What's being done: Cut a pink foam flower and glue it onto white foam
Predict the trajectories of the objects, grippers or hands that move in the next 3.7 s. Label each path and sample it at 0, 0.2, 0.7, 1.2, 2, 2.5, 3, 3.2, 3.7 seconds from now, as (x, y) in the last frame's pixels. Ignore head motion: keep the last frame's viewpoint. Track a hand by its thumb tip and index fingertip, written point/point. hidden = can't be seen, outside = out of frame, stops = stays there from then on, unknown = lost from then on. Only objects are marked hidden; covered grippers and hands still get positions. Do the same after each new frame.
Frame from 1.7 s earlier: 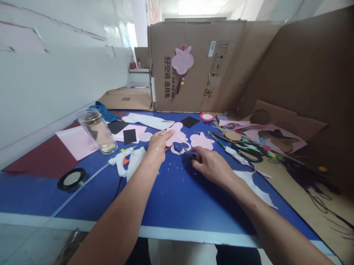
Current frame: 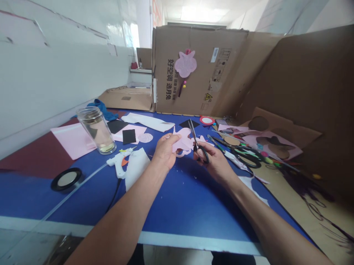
pink foam flower: (184, 139) (183, 139) (183, 139) (183, 139) (183, 139) (179, 136) (171, 130) (172, 132) (191, 146)
black-handled scissors: (196, 146) (196, 146) (196, 146) (196, 146) (196, 146) (196, 146) (188, 160) (198, 160) (208, 159)
left hand: (182, 136)/(178, 135) (182, 136)/(178, 135) (182, 136)/(177, 135) (182, 136)/(177, 136) (182, 136)/(178, 135) (177, 132)/(173, 131) (167, 128)/(161, 127) (169, 129)/(163, 128) (189, 143)/(184, 141)
right hand: (196, 151)/(190, 146) (195, 151)/(190, 146) (194, 152)/(189, 146) (194, 151)/(189, 147) (194, 152)/(189, 147) (192, 152)/(188, 147) (195, 167)/(185, 162) (205, 166)/(197, 162) (213, 166)/(205, 161)

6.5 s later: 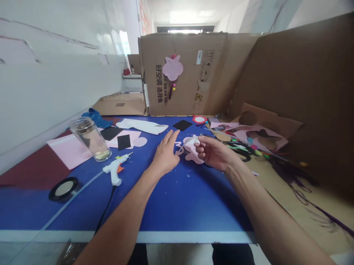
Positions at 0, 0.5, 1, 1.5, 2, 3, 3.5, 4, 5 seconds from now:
pink foam flower: (190, 148) (190, 148) (190, 148) (194, 147) (196, 146) (195, 139) (183, 144) (186, 144) (191, 145)
white foam sheet: (195, 142) (191, 142) (180, 148) (183, 150) (170, 141) (171, 142) (178, 154) (179, 154) (182, 153)
left hand: (176, 156)/(180, 132) (180, 140)/(181, 145) (171, 137)/(165, 141) (176, 137)/(173, 140) (164, 132)/(165, 132) (164, 132)/(168, 131) (172, 135)/(178, 134) (181, 144)/(180, 136) (183, 143)/(181, 136)
right hand: (196, 138)/(199, 144) (198, 136)/(202, 139) (201, 130)/(197, 136) (189, 145)/(191, 147) (202, 144)/(204, 143) (199, 138)/(203, 140) (187, 144)/(193, 147) (189, 142)/(193, 145) (189, 144)/(190, 143)

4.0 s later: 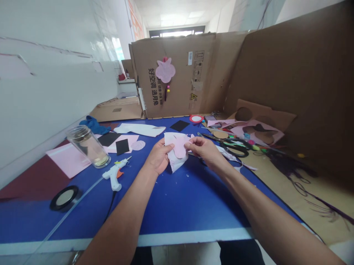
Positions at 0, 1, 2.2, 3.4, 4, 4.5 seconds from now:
pink foam flower: (180, 145) (185, 146) (182, 146) (181, 147) (184, 155) (180, 158)
white foam sheet: (175, 155) (175, 154) (176, 156) (179, 159) (191, 167) (192, 167)
left hand: (177, 145)/(176, 137) (179, 144)/(177, 137) (179, 145)/(177, 137) (181, 147)/(178, 139) (160, 132)/(172, 138) (173, 137)/(181, 146)
right hand: (185, 142)/(190, 146) (185, 145)/(186, 143) (189, 138)/(190, 146) (184, 147)/(185, 145) (190, 156)/(186, 151) (190, 156)/(186, 152)

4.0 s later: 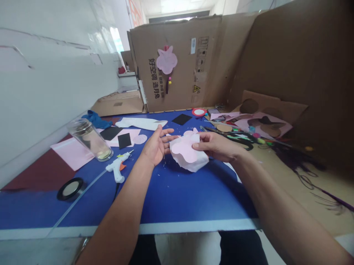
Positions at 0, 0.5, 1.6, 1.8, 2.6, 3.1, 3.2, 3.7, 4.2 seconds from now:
pink foam flower: (186, 146) (186, 148) (214, 112) (213, 113) (213, 113) (213, 114) (211, 115) (223, 109) (223, 109)
pink foam flower-outline offcut: hidden hidden (169, 142) (169, 142) (163, 147) (163, 147) (164, 144) (172, 116) (177, 123)
white foam sheet: (193, 160) (194, 160) (213, 138) (213, 138) (214, 137) (214, 138) (213, 138) (221, 133) (221, 132)
left hand: (161, 125)/(173, 131) (175, 130)/(182, 140) (170, 162)/(168, 151) (172, 159)/(175, 150) (164, 138)/(167, 137) (163, 139)/(165, 138) (164, 136)/(165, 134) (176, 110)/(173, 108) (174, 112)/(173, 109)
right hand: (192, 149)/(188, 145) (192, 149)/(188, 146) (218, 119)/(214, 116) (219, 119)/(215, 116) (218, 119)/(217, 119) (217, 119)/(216, 119) (218, 119)/(216, 119) (227, 114)/(224, 114) (228, 114)/(225, 115)

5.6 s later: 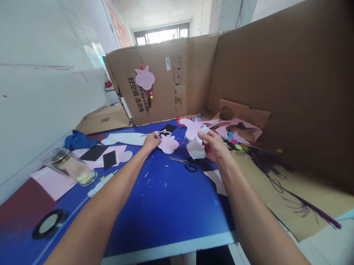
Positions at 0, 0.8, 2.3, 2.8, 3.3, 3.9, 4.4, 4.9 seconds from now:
pink foam flower: (192, 129) (162, 162) (166, 176) (167, 173) (167, 173) (167, 173) (166, 170) (174, 155)
pink foam flower: (168, 144) (162, 148) stops
white foam sheet: (196, 147) (164, 175) (171, 189) (172, 188) (172, 187) (172, 186) (171, 184) (170, 180)
left hand: (161, 142)/(160, 139) (155, 154)/(167, 158) (161, 163)/(163, 164) (158, 172)/(163, 162) (157, 171)/(162, 161) (157, 169)/(162, 160) (158, 168)/(162, 160) (157, 166)/(161, 160)
right hand: (197, 133)/(199, 132) (165, 165)/(168, 162) (167, 175)/(171, 172) (171, 175)/(174, 172) (171, 168)/(174, 169) (173, 167)/(175, 169) (171, 167)/(174, 168) (177, 155)/(182, 156)

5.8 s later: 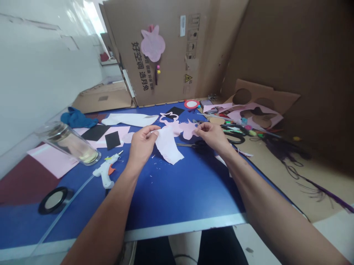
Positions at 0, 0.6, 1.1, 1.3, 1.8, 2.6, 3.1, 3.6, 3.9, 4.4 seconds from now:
pink foam flower: (189, 130) (185, 142) stops
white foam sheet: (168, 145) (159, 134) (177, 139) (176, 148) (169, 148) (172, 150) (164, 163) (169, 172) (191, 139) (205, 127)
left hand: (158, 133)/(160, 129) (154, 127)/(150, 122) (163, 134)/(161, 131) (168, 139)/(172, 136) (169, 138)/(167, 135) (171, 145)/(172, 141) (166, 153)/(168, 148) (174, 157)/(179, 154) (168, 144)/(169, 144) (180, 184)/(182, 168)
right hand: (195, 130)/(197, 133) (179, 139)/(182, 125) (179, 135)/(177, 133) (176, 138)/(174, 138) (172, 146)/(174, 137) (177, 138)/(181, 139) (175, 166)/(179, 162) (176, 162)/(171, 153) (199, 132)/(200, 132) (211, 115)/(215, 117)

